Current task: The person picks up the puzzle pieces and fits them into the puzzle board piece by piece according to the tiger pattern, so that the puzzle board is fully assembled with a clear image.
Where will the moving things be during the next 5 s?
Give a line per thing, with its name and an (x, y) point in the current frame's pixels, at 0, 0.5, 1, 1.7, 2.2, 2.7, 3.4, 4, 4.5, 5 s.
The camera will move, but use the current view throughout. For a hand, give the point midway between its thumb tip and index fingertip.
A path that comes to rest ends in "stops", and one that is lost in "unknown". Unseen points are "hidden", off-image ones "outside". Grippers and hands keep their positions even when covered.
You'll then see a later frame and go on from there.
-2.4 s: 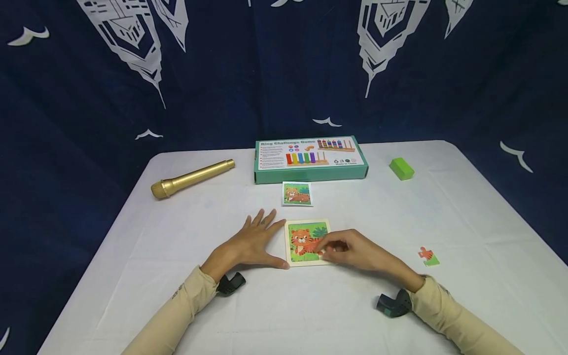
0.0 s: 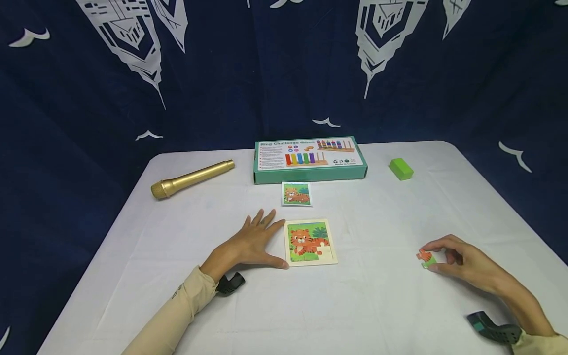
orange and green jigsaw piece: (426, 258) (418, 258) (418, 258) (418, 258) (412, 257) (376, 248) (329, 248) (324, 249) stops
right hand: (435, 259) (436, 254) (432, 258) (429, 259) (423, 255) (389, 247) (341, 247) (335, 248) stops

